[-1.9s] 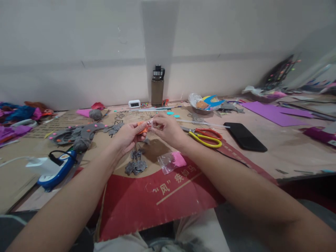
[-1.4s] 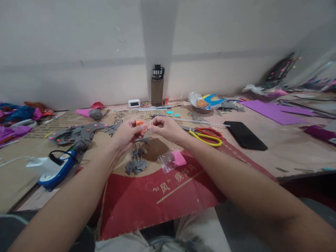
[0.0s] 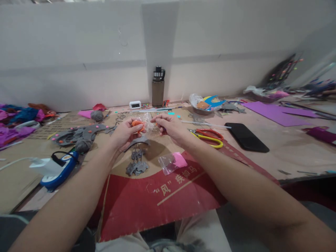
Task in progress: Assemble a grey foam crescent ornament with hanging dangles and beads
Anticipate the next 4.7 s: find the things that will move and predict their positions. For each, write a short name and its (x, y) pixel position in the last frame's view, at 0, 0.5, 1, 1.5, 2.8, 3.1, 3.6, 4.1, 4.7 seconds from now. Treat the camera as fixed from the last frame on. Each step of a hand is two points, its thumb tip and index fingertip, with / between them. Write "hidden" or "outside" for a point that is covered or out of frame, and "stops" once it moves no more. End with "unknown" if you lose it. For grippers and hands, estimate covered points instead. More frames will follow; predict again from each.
clear plastic bag of orange clay: (141, 125) (142, 126) (141, 127) (144, 128) (144, 134) (144, 135) (141, 132) (142, 136) (143, 137)
small orange clay piece: (154, 121) (156, 122) (158, 122) (160, 123) stops
left hand: (146, 126)/(141, 122) (148, 128)/(146, 124) (148, 126)/(145, 126) (148, 125)/(143, 124) (147, 123)/(146, 126) (148, 124)/(147, 129) (143, 120)/(142, 122) (149, 124)/(147, 126) (147, 121)/(146, 123)
right hand: (155, 120)/(152, 121) (156, 130)/(144, 127) (154, 127)/(148, 128) (150, 124)/(153, 126) (152, 127)/(154, 128) stops

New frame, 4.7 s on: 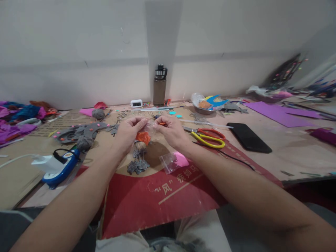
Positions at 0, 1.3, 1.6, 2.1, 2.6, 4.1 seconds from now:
left hand: (148, 119)/(148, 122) (149, 121)/(147, 125) (143, 116)/(146, 123) (152, 126)/(150, 129) (151, 124)/(148, 127) (150, 122)/(148, 127)

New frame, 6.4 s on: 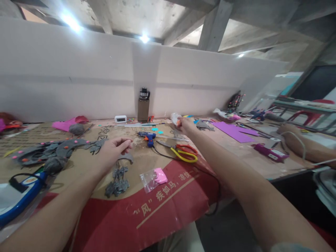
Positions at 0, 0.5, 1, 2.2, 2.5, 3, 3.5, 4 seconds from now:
small orange clay piece: hidden (131, 139) (136, 142) (135, 144) (135, 146) (134, 146) (140, 148) (136, 144)
left hand: (133, 140)/(134, 142) (128, 136)/(132, 139) (137, 143)/(136, 143) (134, 142)/(135, 143) (135, 144)/(136, 145) (136, 145)/(135, 148) (137, 147)/(134, 152) (133, 145)/(133, 141)
right hand: (175, 116)/(173, 115) (131, 141)/(132, 139) (137, 145)/(132, 138) (136, 144)/(135, 144) (137, 144)/(135, 144) (137, 146)/(135, 146) (141, 149)/(138, 150) (138, 141)/(137, 139)

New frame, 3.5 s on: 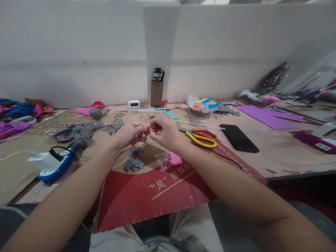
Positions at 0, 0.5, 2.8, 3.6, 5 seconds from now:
small orange clay piece: (153, 128) (149, 124) hidden hidden (135, 127)
left hand: (150, 127)/(147, 132) (146, 125)/(146, 121) (125, 106)/(144, 104) (107, 113)/(119, 103) (122, 112)/(140, 112)
right hand: (154, 130)/(151, 130) (151, 121)/(150, 119) unknown

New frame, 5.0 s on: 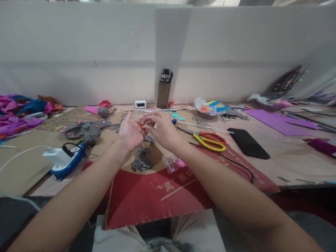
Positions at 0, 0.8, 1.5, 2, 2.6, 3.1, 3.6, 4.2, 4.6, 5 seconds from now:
small orange clay piece: (143, 127) (144, 128) (143, 126) (145, 122) (146, 117) hidden hidden (144, 120) stops
blue hot glue gun: (174, 121) (174, 121) (174, 121) (174, 121) (174, 121) (174, 121) (174, 121) (174, 121) (165, 123) (167, 122)
left hand: (131, 112)/(149, 112) (133, 114)/(148, 114) (134, 114)/(146, 114) (146, 120)/(152, 114) (145, 117)/(145, 116) (149, 122)/(149, 126) (154, 127)/(152, 129) (144, 120)/(142, 121) stops
right hand: (145, 126)/(142, 121) (146, 125)/(143, 118) (147, 126)/(139, 121) (149, 121)/(146, 122) (154, 115)/(154, 114) (155, 120)/(154, 119) (154, 127)/(153, 127) (173, 119)/(176, 117) (168, 124)/(173, 126) unknown

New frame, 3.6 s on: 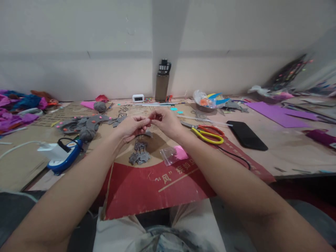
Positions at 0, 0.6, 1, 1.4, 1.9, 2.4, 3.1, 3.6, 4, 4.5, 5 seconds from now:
small orange clay piece: hidden (140, 114) (140, 115) (138, 113) (132, 107) (123, 108) (117, 113) (125, 116) (126, 118) stops
blue hot glue gun: (170, 115) (170, 115) (164, 115) (164, 115) (164, 115) (163, 119) (150, 116) (150, 115) (152, 115) (149, 119) (142, 127)
left hand: (151, 121)/(149, 123) (141, 113)/(139, 115) (141, 116)/(139, 116) (139, 114)/(137, 115) (133, 108)/(131, 110) (125, 108)/(122, 110) (118, 114)/(117, 115) (125, 118)/(123, 119) (126, 119)/(125, 121) stops
right hand: (151, 121)/(149, 121) (171, 113)/(174, 110) (166, 118)/(171, 120) unknown

